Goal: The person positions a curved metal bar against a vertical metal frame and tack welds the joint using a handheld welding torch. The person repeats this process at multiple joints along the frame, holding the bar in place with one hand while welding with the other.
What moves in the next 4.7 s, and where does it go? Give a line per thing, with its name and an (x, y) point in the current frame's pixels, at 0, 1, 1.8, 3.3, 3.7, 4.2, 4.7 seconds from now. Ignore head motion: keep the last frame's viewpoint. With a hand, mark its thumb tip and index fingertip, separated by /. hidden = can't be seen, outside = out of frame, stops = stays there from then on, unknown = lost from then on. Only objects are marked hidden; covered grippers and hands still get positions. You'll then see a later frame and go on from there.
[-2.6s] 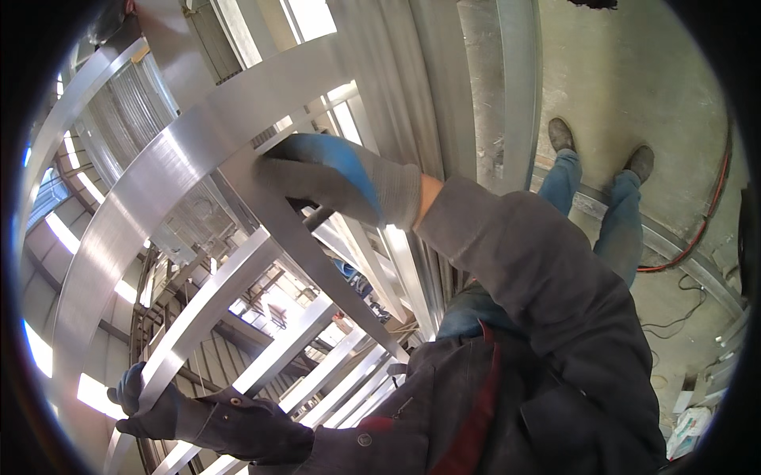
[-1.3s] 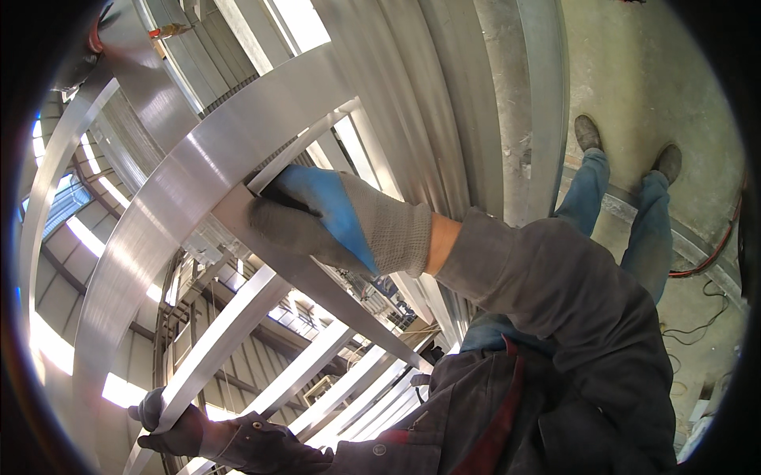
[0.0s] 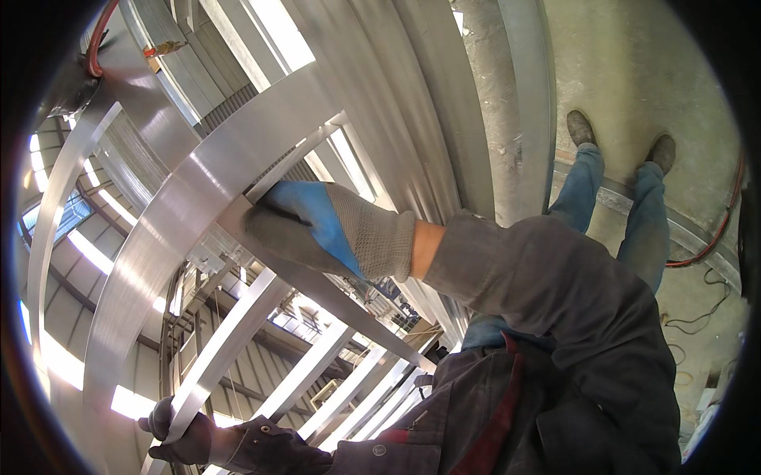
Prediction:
aluminum railing panel with bars: (235, 330) (228, 349) (219, 364) (223, 363) (237, 350) (249, 347) (233, 356)
left hand: (152, 446)/(143, 420) (159, 448)/(156, 408) (171, 460)/(147, 418) (159, 443)/(156, 377) (153, 430)/(164, 372) (156, 429)/(161, 370) (153, 408)/(158, 354)
right hand: (262, 233)/(258, 216) (287, 222)/(297, 191) (291, 223)/(309, 204) (277, 212)/(322, 124) (297, 192)/(366, 116) (292, 175)/(357, 135) (274, 167)/(275, 159)

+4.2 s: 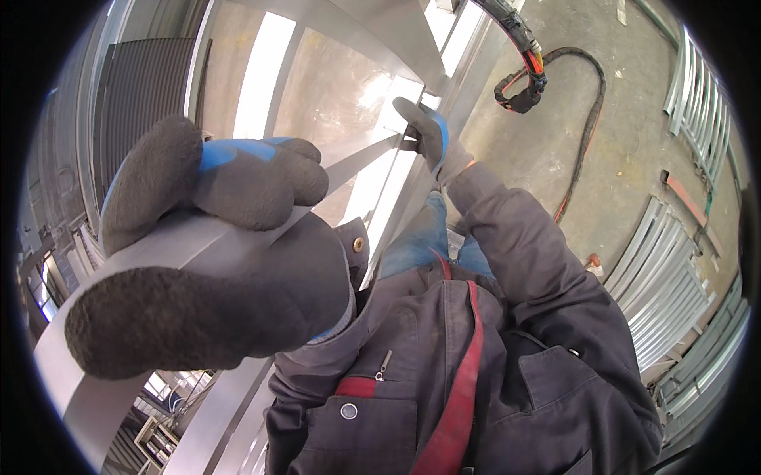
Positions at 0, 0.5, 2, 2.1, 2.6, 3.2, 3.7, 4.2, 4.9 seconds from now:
aluminum railing panel with bars: (315, 192) (320, 184) (291, 198) (286, 198) (297, 187) (298, 189) (299, 175) (302, 163) (339, 171)
left hand: (85, 294)/(171, 146) (63, 244)/(161, 129) (284, 206)/(183, 71) (147, 225)/(152, 103) (187, 267)/(167, 101) (201, 250)/(199, 116) (181, 170)/(229, 113) (206, 121)/(256, 167) (214, 172)/(214, 85)
right hand: (398, 101)/(393, 110) (431, 93)/(393, 86) (436, 87)/(394, 84) (441, 85)/(395, 87) (434, 85)/(395, 79) (435, 80)/(397, 81) (432, 89)/(398, 80) (421, 104)/(397, 99) (437, 82)/(401, 77)

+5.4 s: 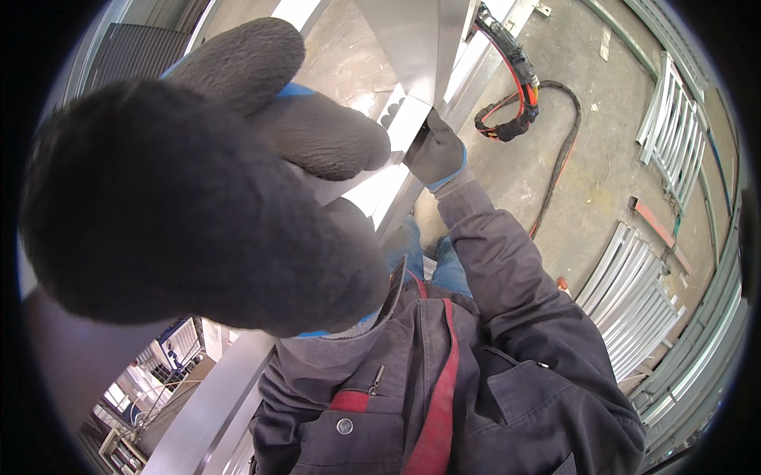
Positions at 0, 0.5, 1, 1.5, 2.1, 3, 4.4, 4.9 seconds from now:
aluminum railing panel with bars: (327, 190) (329, 188) (320, 183) (316, 166) (329, 158) (260, 164) (265, 170) (250, 181)
left hand: (217, 217)/(276, 49) (263, 201)/(297, 86) (260, 168)/(244, 63) (126, 183)/(126, 95) unknown
right hand: (435, 107)/(404, 98) (431, 108)/(401, 101) (429, 112)/(403, 104) (411, 131)/(398, 133) (406, 140)/(383, 125) (383, 166)/(377, 141) (416, 117)/(378, 109) (416, 122)/(381, 113)

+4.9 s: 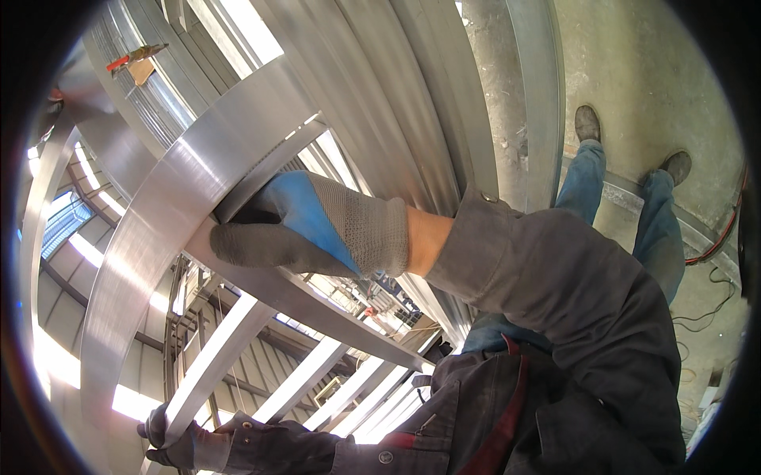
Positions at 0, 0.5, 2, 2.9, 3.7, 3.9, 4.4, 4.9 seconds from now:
right hand: (225, 248)/(227, 233) (229, 265)/(236, 240) (221, 247)/(217, 228) (232, 256)/(231, 231) (232, 254)/(245, 238) (236, 272)/(237, 238) (245, 271)/(259, 236) (273, 291)/(271, 212)

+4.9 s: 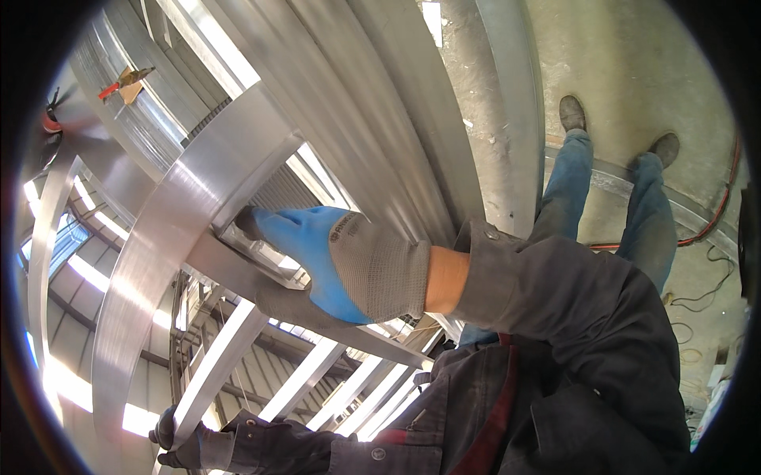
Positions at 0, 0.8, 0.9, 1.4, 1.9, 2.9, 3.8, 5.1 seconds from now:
aluminum railing panel with bars: (218, 356) (218, 371) (230, 358) (181, 430) (183, 437) (188, 402) (171, 405) (167, 404)
left hand: (158, 456)/(154, 435) (174, 445)/(169, 412) (172, 449)/(164, 417) (168, 439)/(184, 420) (173, 436)/(167, 414) (175, 401)/(161, 385) (159, 419)/(154, 390) (154, 416)/(151, 392)
right hand: (268, 297)/(262, 224) (262, 240)/(276, 186) (262, 248)/(282, 181) unknown

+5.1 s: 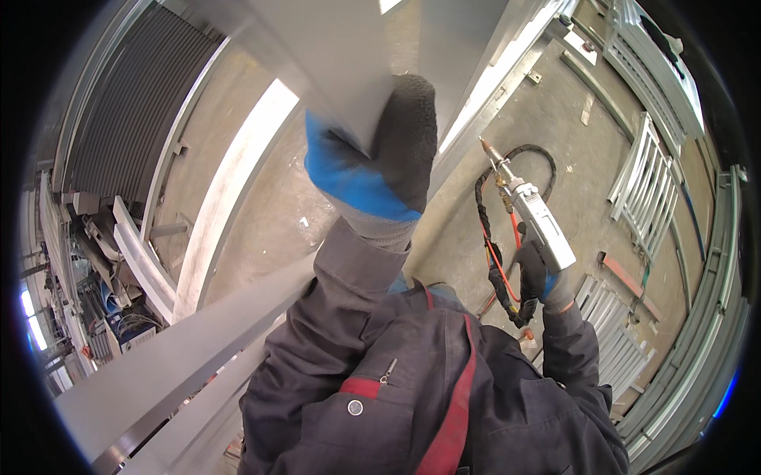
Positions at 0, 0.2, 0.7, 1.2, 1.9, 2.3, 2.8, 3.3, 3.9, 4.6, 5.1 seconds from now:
handheld welding torch with cable: (534, 213) (522, 216) (495, 232) (486, 228) (539, 179) (526, 176) (539, 114) (470, 48) (473, 66) (476, 88) hidden
aluminum railing panel with bars: (360, 107) (379, 94) (394, 81) (393, 81) (327, 99) (324, 103) (303, 115) (290, 117) (289, 120) (299, 117) (304, 120)
left hand: (396, 87)/(371, 79) (419, 78)/(383, 71) (443, 75)/(402, 93) (444, 78)/(400, 87) (383, 89)/(369, 88) (363, 87)/(367, 89) (360, 98)/(368, 102) (360, 88)/(377, 138) (362, 94)/(363, 104) (359, 79)/(369, 93) (375, 88)/(358, 80)
right hand: (524, 249)/(523, 237) (515, 255)/(513, 237) (493, 264)/(500, 246) (485, 259)/(494, 238) (526, 210)/(527, 196) (518, 202)/(514, 203) (537, 137)/(528, 143) (457, 51)/(457, 64) (436, 67)/(443, 69) (473, 60)/(471, 52) (490, 129)/(478, 130)

